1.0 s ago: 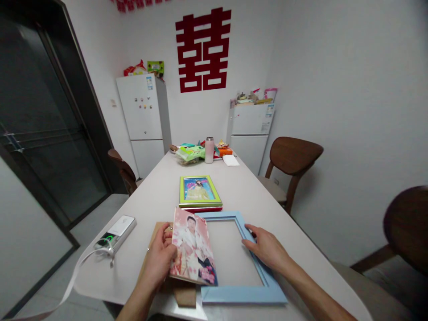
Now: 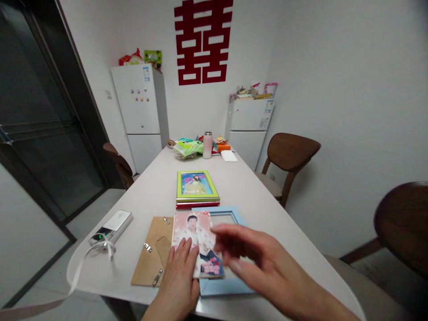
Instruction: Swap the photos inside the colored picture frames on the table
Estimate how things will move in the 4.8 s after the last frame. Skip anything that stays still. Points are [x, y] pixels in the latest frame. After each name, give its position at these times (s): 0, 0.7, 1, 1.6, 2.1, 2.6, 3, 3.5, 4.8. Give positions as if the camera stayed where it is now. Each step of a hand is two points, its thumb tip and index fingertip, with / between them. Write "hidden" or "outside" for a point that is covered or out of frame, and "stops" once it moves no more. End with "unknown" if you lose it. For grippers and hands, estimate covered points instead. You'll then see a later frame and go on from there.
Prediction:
brown backing board with stand: [160, 251] [160, 251] [160, 251] [160, 251] [163, 252] [159, 253] [177, 238] [223, 244] [223, 243]
pink portrait photo with cream paper insert: [197, 243] [196, 224] [225, 237] [225, 242] [220, 245] [223, 245] [223, 245] hidden hidden
left hand: [190, 282]/[200, 247] [184, 240]/[185, 225] [202, 254]/[193, 231] [217, 287]/[213, 256] [170, 292]/[170, 254] [150, 286]/[151, 258] [166, 274]/[165, 241] [214, 278]/[212, 251] [227, 297]/[220, 266]
right hand: [239, 255]/[226, 232] [210, 224]/[204, 223] [234, 220]/[227, 212] [231, 224]/[230, 222] [220, 229]/[221, 214] [170, 276]/[165, 246] [199, 263]/[187, 233] [247, 264]/[231, 242] [242, 235]/[239, 236]

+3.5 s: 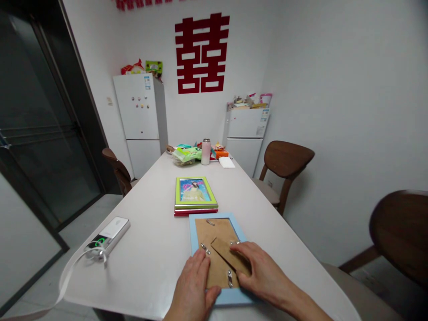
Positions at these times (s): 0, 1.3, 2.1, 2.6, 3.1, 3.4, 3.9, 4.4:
light blue picture frame: [221, 253] [226, 251] [222, 252] [221, 252] [223, 252] [222, 250] [227, 248] [246, 234]
brown backing board with stand: [221, 251] [222, 251] [222, 251] [222, 251] [222, 251] [221, 249] [222, 246] [237, 232]
left hand: [212, 287]/[211, 259] [225, 308]/[218, 275] [223, 312]/[218, 285] [222, 310]/[217, 286] [221, 310]/[216, 289] [219, 305]/[216, 287] [221, 294]/[212, 289] [255, 278]/[247, 270]
right hand: [245, 272]/[229, 250] [241, 242]/[237, 244] [206, 249]/[207, 255] [210, 220]/[213, 223] [216, 226]/[216, 230] [234, 283]/[227, 285] [244, 293]/[232, 284] [271, 239]/[254, 242]

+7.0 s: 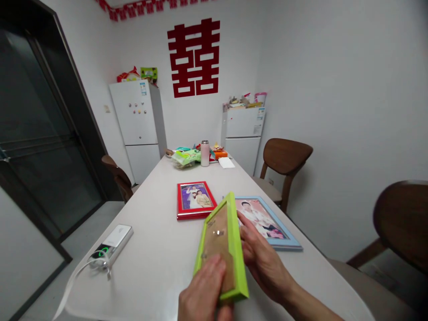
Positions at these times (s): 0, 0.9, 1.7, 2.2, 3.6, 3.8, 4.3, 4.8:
lime green picture frame: [220, 246] [210, 264] [210, 264] [210, 264] [212, 261] [212, 261] [214, 258] [219, 259]
brown backing board with stand: [217, 247] [210, 262] [210, 262] [210, 262] [208, 252] [196, 248] [158, 262] [160, 265]
blue photo of woman in gown with cream paper insert: hidden hidden hidden hidden hidden [218, 230] [218, 230] [216, 257]
left hand: [220, 299]/[226, 266] [198, 283]/[200, 261] [180, 276]/[177, 251] [181, 276]/[178, 250] [192, 260]/[188, 249] [184, 249]/[185, 251] [144, 260]/[145, 258] [136, 263]/[134, 252]
right hand: [242, 225]/[234, 210] [224, 261]/[216, 249] [195, 240]/[194, 239] [199, 242]/[198, 238] [222, 267]/[215, 251] [212, 268]/[205, 248] [236, 256]/[233, 238] [239, 252]/[234, 227]

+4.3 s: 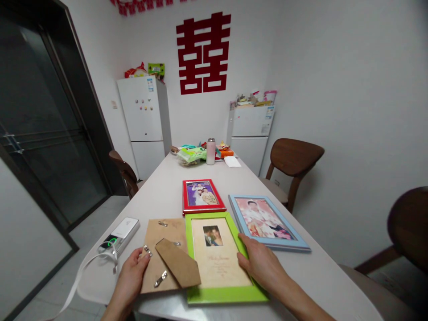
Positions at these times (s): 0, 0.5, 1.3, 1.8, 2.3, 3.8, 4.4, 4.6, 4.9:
blue photo of woman in gown with cream paper insert: [218, 251] [225, 253] [218, 240] [187, 252] [187, 253] [219, 249] [219, 252] stops
left hand: [152, 251]/[152, 250] [144, 254]/[142, 244] [244, 271]/[224, 227] [160, 261]/[155, 238] [167, 266]/[167, 243] [206, 279]/[205, 253] [174, 285]/[169, 256] [163, 296]/[158, 261] [157, 287]/[152, 255]
right hand: [243, 254]/[240, 235] [247, 250]/[242, 225] [236, 238]/[236, 212] [247, 250]/[241, 230] [228, 247]/[224, 233] [227, 230]/[219, 225] [202, 246]/[201, 234] [171, 293]/[169, 255] [176, 280]/[168, 246]

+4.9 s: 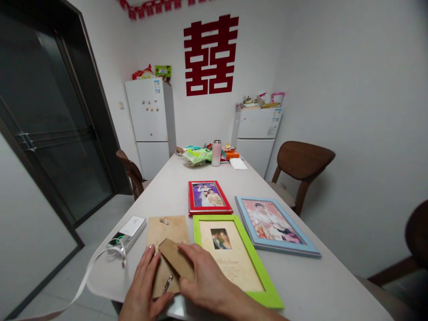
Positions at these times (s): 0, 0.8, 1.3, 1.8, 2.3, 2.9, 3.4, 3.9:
brown backing board with stand: [169, 254] [226, 254] stops
left hand: [164, 286]/[160, 254] [224, 297]/[218, 252] [223, 284]/[219, 257] [226, 317]/[220, 276] [226, 312]/[221, 286] [227, 312]/[220, 287] [224, 315]/[220, 293] [223, 313]/[219, 293]
right hand: [185, 280]/[176, 245] [253, 276]/[239, 253] [244, 276]/[236, 257] [246, 245]/[240, 245] [244, 243]/[241, 250] [237, 293]/[228, 292] [212, 252]/[211, 255] [214, 239]/[212, 242]

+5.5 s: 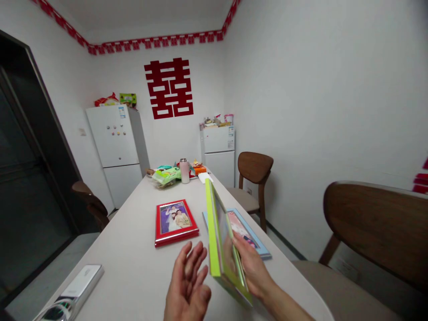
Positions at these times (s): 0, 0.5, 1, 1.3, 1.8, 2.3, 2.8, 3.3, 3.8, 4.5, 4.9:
red picture frame with purple photo: [175, 220] [175, 220] [175, 220] [174, 221] [172, 262] [180, 300] [182, 301] [183, 303] [183, 303] [183, 303] [183, 298]
left hand: [208, 283]/[197, 247] [221, 250]/[215, 233] [191, 250]/[186, 242] [169, 250]/[168, 248] [162, 277]/[161, 263] outside outside/[206, 320] [157, 320]/[153, 284] [154, 318]/[153, 284] stops

